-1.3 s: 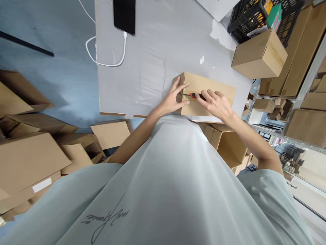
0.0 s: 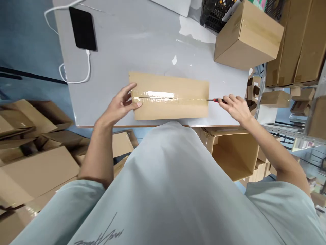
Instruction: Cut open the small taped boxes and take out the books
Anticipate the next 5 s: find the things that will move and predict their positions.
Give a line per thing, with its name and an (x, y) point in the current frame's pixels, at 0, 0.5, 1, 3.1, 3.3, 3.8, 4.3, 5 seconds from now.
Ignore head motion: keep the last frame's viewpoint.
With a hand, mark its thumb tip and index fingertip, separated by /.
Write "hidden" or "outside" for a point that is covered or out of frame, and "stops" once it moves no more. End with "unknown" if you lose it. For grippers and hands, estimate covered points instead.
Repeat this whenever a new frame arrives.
small taped cardboard box: (171, 97) (171, 99) (169, 96) (157, 99) (183, 98) (185, 106) (175, 106) (171, 106)
red and black utility knife: (219, 101) (219, 100) (210, 100) (200, 103) (222, 100) (218, 100) (179, 115) (156, 124)
left hand: (142, 107)/(136, 84) (155, 100)/(139, 80) (192, 100)/(192, 78) (112, 84)/(106, 85) (137, 86)/(140, 87) (140, 84)/(148, 83) (147, 95)/(148, 84) (147, 96)/(147, 86)
right hand: (227, 103)/(218, 103) (218, 105)/(218, 96) (216, 105)/(209, 97) (198, 101)/(198, 99) (218, 105)/(218, 99) (215, 105)/(219, 93) (176, 123)/(181, 105) (154, 133)/(157, 115)

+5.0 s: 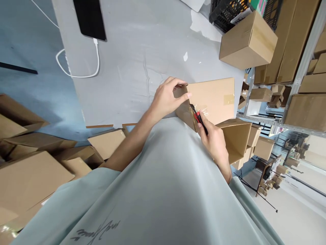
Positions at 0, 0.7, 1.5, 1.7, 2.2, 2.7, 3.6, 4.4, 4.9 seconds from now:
small taped cardboard box: (209, 103) (210, 105) (216, 99) (212, 99) (212, 99) (211, 98) (210, 97) (200, 99) (178, 99)
red and black utility knife: (199, 118) (198, 127) (236, 110) (235, 108) (232, 105) (230, 104) (231, 102) (220, 101) (209, 100)
left hand: (189, 95)/(187, 86) (191, 94)/(189, 85) (227, 99)/(228, 88) (227, 101)/(227, 94) (227, 102)/(227, 92) (227, 102)/(228, 93) (227, 101)/(228, 94) (192, 97)/(179, 78) (145, 96)/(136, 93)
right hand: (200, 125)/(197, 111) (202, 138)/(198, 123) (237, 114)/(236, 104) (237, 112)/(234, 102) (233, 111)/(232, 98) (232, 112)/(232, 99) (230, 109)/(233, 96) (219, 100)/(217, 102) (207, 98)/(207, 100)

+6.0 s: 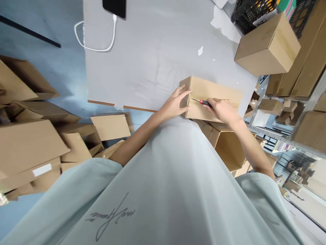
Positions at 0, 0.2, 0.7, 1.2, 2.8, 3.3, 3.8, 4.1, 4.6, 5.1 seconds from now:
small taped cardboard box: (211, 100) (210, 100) (210, 99) (210, 98) (210, 101) (209, 103) (228, 104) (232, 103) (230, 102) (229, 101)
red and black utility knife: (205, 103) (203, 101) (203, 99) (199, 99) (229, 106) (233, 105) (249, 102) (255, 109) (219, 112) (216, 106)
left hand: (191, 109)/(192, 91) (190, 109)/(192, 91) (190, 108)/(192, 90) (191, 108)/(192, 90) (197, 94)/(189, 82) (176, 82)/(165, 75) (202, 85)/(200, 81) (215, 89)/(214, 78) (213, 92)/(216, 79) (218, 92)/(219, 78)
right hand: (204, 105)/(208, 106) (203, 103)/(207, 102) (203, 101)/(207, 101) (202, 99)/(203, 102) (227, 102)/(227, 107) (234, 107)/(228, 108) (247, 105)/(249, 99) (252, 111)/(252, 106) (219, 120)/(219, 107) (215, 122)/(220, 105)

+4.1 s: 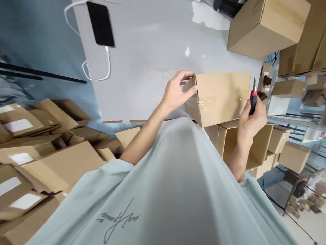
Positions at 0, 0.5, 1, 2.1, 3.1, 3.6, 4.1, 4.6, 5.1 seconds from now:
small taped cardboard box: (219, 99) (217, 98) (214, 97) (215, 96) (219, 100) (223, 99) (219, 97) (220, 95) (212, 95)
red and black utility knife: (253, 98) (208, 111) (204, 106) (206, 118) (206, 116) (207, 127) (241, 109) (239, 108) (238, 107)
left hand: (199, 88)/(196, 75) (199, 91)/(198, 76) (203, 90)/(201, 75) (203, 89)/(200, 74) (206, 94)/(204, 78) (203, 92)/(201, 76) (193, 74)/(190, 66) (216, 78)/(205, 66) (242, 96)/(237, 91)
right hand: (248, 102)/(250, 95) (208, 120)/(208, 105) (203, 123)/(208, 103) (206, 122)/(207, 110) (209, 131)/(209, 114) (212, 136)/(209, 122) (241, 112)/(243, 104) unknown

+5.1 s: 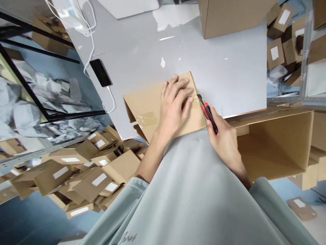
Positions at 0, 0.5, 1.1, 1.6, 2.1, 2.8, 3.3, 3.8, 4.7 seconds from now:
small taped cardboard box: (164, 108) (162, 108) (160, 109) (164, 106) (167, 107) (164, 107) (147, 111) (165, 106) (163, 111)
red and black utility knife: (207, 112) (205, 113) (201, 107) (208, 125) (229, 98) (227, 104) stops
left hand: (196, 101)/(195, 93) (195, 101)/(195, 93) (194, 103)/(196, 95) (192, 102)/(194, 92) (132, 115)/(119, 102) (131, 122)/(126, 115) (100, 122)/(95, 114) (175, 98)/(174, 94) (135, 121)/(132, 115)
right hand: (209, 123)/(208, 105) (205, 124)/(207, 105) (196, 123)/(198, 99) (215, 143)/(211, 123) (227, 102)/(228, 99) (197, 107)/(195, 93) (186, 107)/(183, 99) (198, 95)/(200, 91) (194, 102)/(203, 85)

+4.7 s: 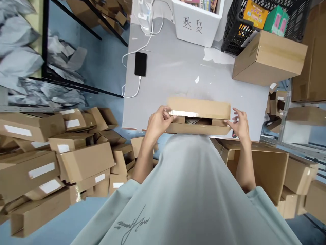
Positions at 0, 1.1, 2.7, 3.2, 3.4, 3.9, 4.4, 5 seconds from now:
small taped cardboard box: (199, 117) (198, 110) (198, 121) (204, 127) (208, 127) (207, 121) (211, 112) (231, 127)
thin white paperback book: hidden (195, 114) hidden (194, 119) (196, 118) (200, 113) (228, 109) (271, 89)
left hand: (175, 117)/(172, 112) (193, 130)/(191, 130) (195, 127)/(195, 109) (190, 125)/(194, 113) (192, 127)/(196, 113) (186, 123)/(189, 104) (192, 114)/(193, 95) (218, 96)/(214, 90)
right hand: (224, 119)/(231, 110) (212, 92)/(210, 93) unknown

